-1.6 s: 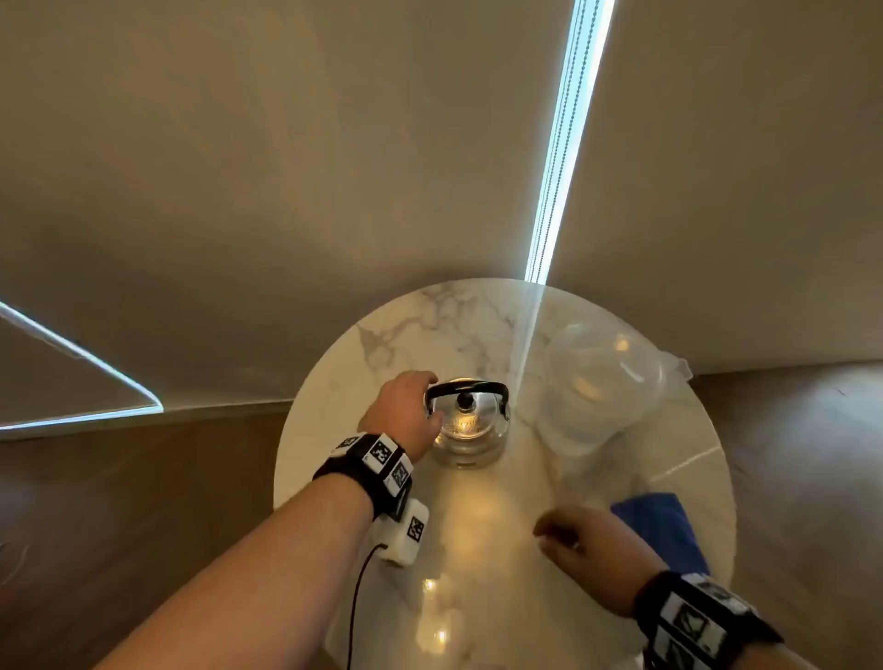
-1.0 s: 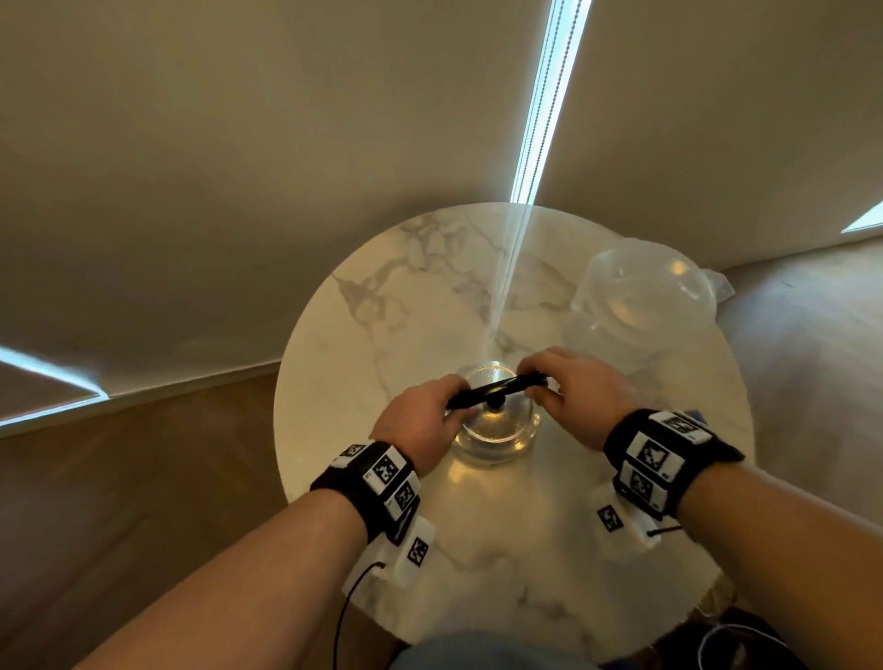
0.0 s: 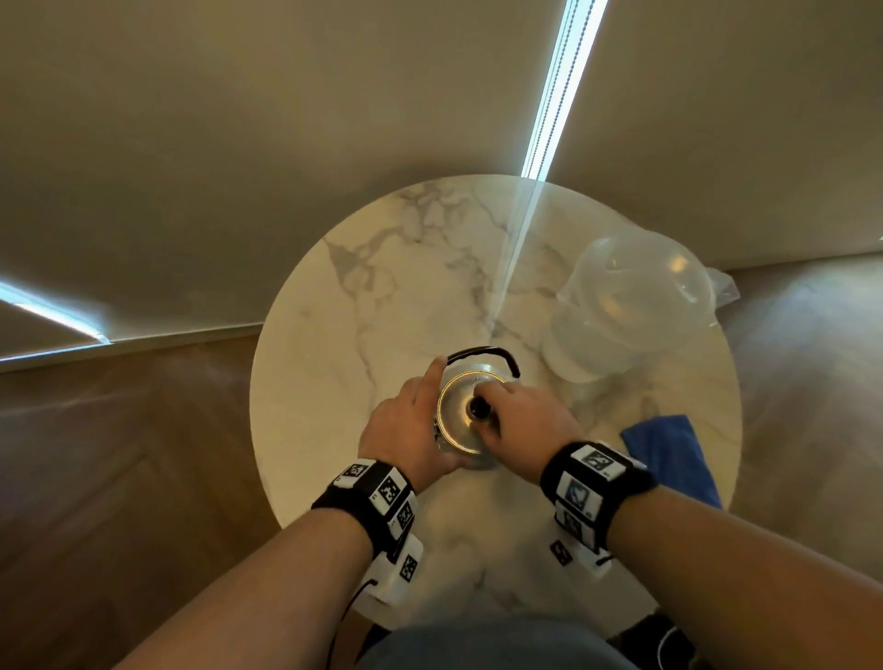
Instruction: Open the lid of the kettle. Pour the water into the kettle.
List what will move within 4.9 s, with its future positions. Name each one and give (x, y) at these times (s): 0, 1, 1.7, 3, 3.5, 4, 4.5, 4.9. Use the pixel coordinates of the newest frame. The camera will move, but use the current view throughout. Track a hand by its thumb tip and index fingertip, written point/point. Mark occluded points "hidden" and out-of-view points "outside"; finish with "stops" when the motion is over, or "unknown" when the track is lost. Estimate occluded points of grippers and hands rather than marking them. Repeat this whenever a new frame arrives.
steel kettle with black handle: (469, 407) (479, 407) (491, 413) (471, 419) stops
round steel lid with black knob: (475, 410) (555, 487) (553, 494) stops
translucent plastic pitcher: (628, 304) (628, 304) (628, 304) (658, 450) (635, 488) (607, 476) (610, 473) hidden
left hand: (486, 462)/(440, 355) (477, 449)/(435, 357) (496, 444)/(463, 386) (637, 444)/(585, 387) (505, 461)/(492, 470) (431, 491)/(414, 450) outside unknown
right hand: (479, 418)/(481, 404) (556, 488)/(559, 485) (747, 245)/(748, 245) (787, 482)/(748, 513) (735, 479)/(728, 519) (647, 438)/(660, 469) (627, 418)/(672, 463) unknown

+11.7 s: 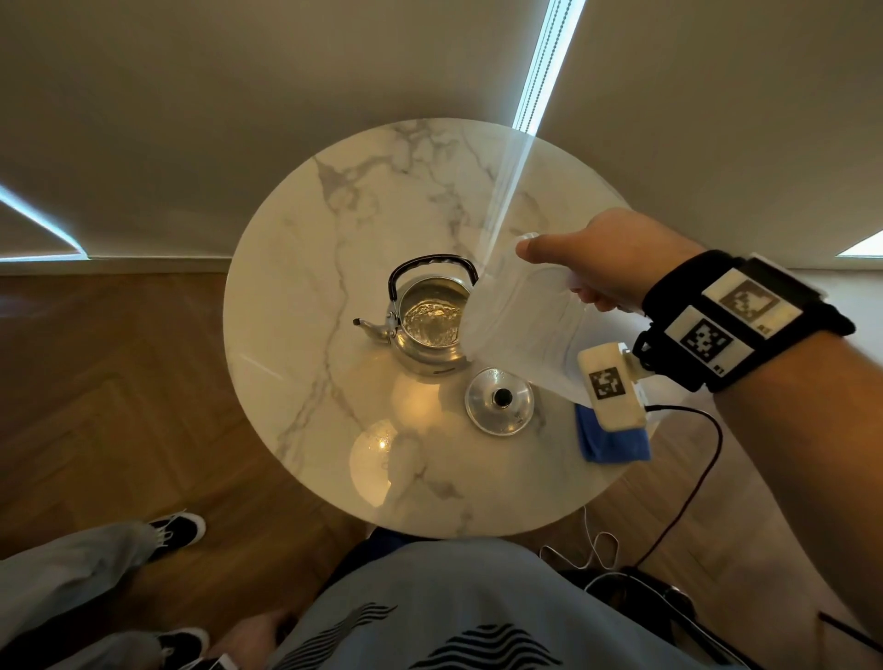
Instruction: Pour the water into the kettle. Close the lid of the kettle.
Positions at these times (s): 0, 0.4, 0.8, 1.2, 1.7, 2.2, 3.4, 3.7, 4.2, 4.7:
steel kettle with black handle: (430, 322) (430, 322) (430, 322) (430, 322) (430, 322) (430, 322) (430, 322) (434, 312) (420, 305) (425, 308)
round steel lid with black knob: (499, 401) (499, 401) (499, 401) (499, 401) (499, 401) (499, 401) (475, 398) (481, 367) (432, 306) (426, 307)
translucent plastic pitcher: (545, 327) (545, 325) (542, 331) (537, 335) (607, 281) (611, 222) (597, 244) stops
right hand: (519, 242)/(566, 284) (522, 236)/(571, 281) (530, 244)/(570, 293) (592, 290)/(581, 332) (699, 292)/(665, 329) (682, 237)/(655, 265) (479, 408)/(473, 390) (485, 375)/(482, 365) (440, 311)/(434, 305) (419, 318)/(432, 312)

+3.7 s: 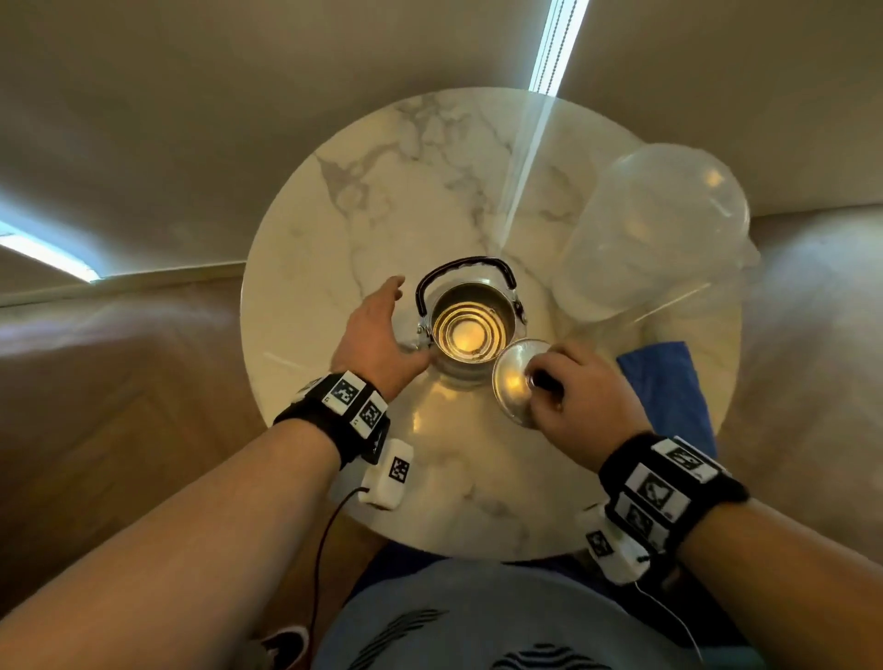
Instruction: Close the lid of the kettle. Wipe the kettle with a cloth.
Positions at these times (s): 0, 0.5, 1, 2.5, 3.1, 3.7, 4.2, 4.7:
steel kettle with black handle: (470, 326) (454, 319) (458, 321) (475, 322) (475, 322) (466, 326) (470, 325) (455, 330)
round steel lid with black knob: (528, 381) (464, 316) (459, 319) (472, 322) stops
blue cloth: (669, 394) (669, 394) (669, 394) (650, 411) (539, 416) (489, 291) (499, 297) (463, 281)
left hand: (442, 349)/(399, 278) (451, 350)/(438, 277) (439, 348)/(436, 273) (653, 390)/(621, 392) (524, 374)/(539, 361) (465, 359)/(441, 271) (459, 357)/(432, 262) (426, 308)/(431, 278)
right hand: (536, 394)/(530, 381) (477, 323)/(468, 316) (456, 337)/(467, 325) (689, 421)/(688, 401) (573, 405)/(547, 385) (490, 328)/(485, 285) (499, 321)/(496, 284) (464, 302)/(456, 275)

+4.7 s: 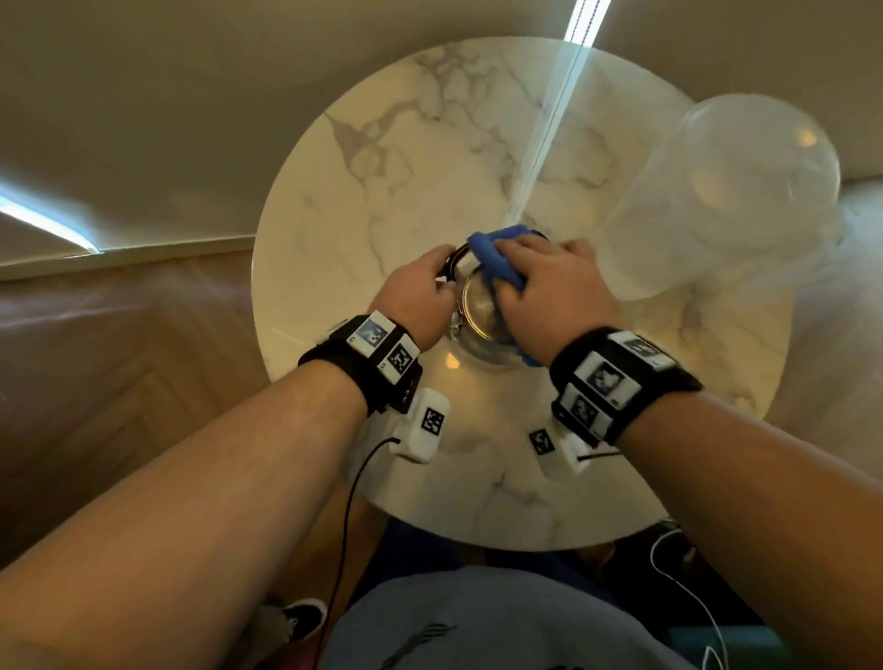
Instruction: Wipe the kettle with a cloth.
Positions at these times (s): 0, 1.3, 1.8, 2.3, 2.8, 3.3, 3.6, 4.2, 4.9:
steel kettle with black handle: (486, 309) (507, 311) (506, 311) (513, 309) (511, 311) (510, 311) (509, 311) (508, 317) (510, 331)
round steel lid with black knob: (486, 304) (486, 304) (486, 304) (486, 304) (486, 304) (486, 304) (486, 304) (486, 304) (506, 316)
blue cloth: (497, 256) (563, 308) (547, 314) (492, 357) (510, 392) (516, 388) (557, 349) (538, 344) (572, 371)
left hand: (457, 286)/(461, 252) (464, 273)/(466, 238) (469, 293)/(474, 247) (467, 293)/(470, 254) (468, 292)/(468, 254) (467, 293)/(467, 251) (469, 292)/(467, 253) (466, 276)/(472, 244) (495, 301)/(469, 273)
right hand: (503, 279)/(493, 249) (583, 324)/(571, 273) (553, 349)/(535, 307) (497, 409)/(479, 364) (517, 399)/(513, 376) (529, 372)/(547, 338) (563, 314)/(560, 286) (528, 375)/(520, 350) (564, 366)/(549, 347)

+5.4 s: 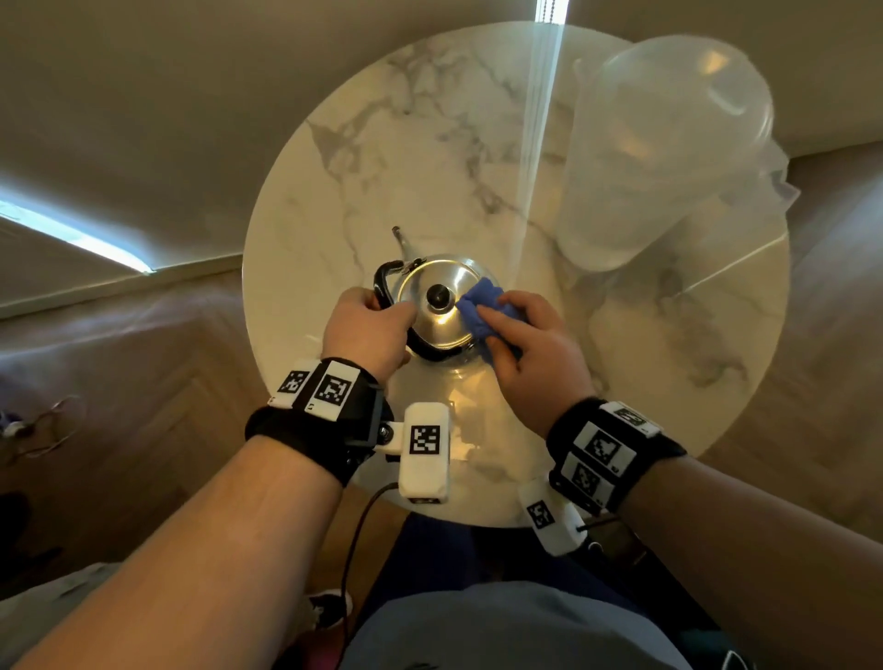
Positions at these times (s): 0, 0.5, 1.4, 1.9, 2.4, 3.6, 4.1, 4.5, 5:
steel kettle with black handle: (441, 308) (434, 312) (440, 309) (441, 316) (445, 316) (439, 303) (456, 284) (457, 286) (447, 247)
round steel lid with black knob: (440, 300) (434, 306) (436, 306) (436, 310) (438, 311) (438, 293) (451, 272) stops
blue cloth: (483, 309) (467, 292) (466, 253) (494, 317) (473, 387) (538, 351) (440, 306) (474, 343) (514, 360)
left hand: (413, 309)/(401, 306) (415, 286)/(409, 274) (404, 264)/(412, 275) (405, 267)/(413, 281) (409, 259)/(414, 274) (428, 268)/(439, 258) (439, 244)/(443, 233) (438, 245)/(443, 231) (434, 194)/(439, 183)
right hand: (491, 341)/(480, 316) (467, 330)/(457, 301) (478, 258)/(462, 246) (492, 295)/(477, 271) (487, 361)/(496, 342) (545, 332)/(533, 316) (452, 346)/(438, 315) (491, 376)/(475, 352) (527, 376)/(515, 344)

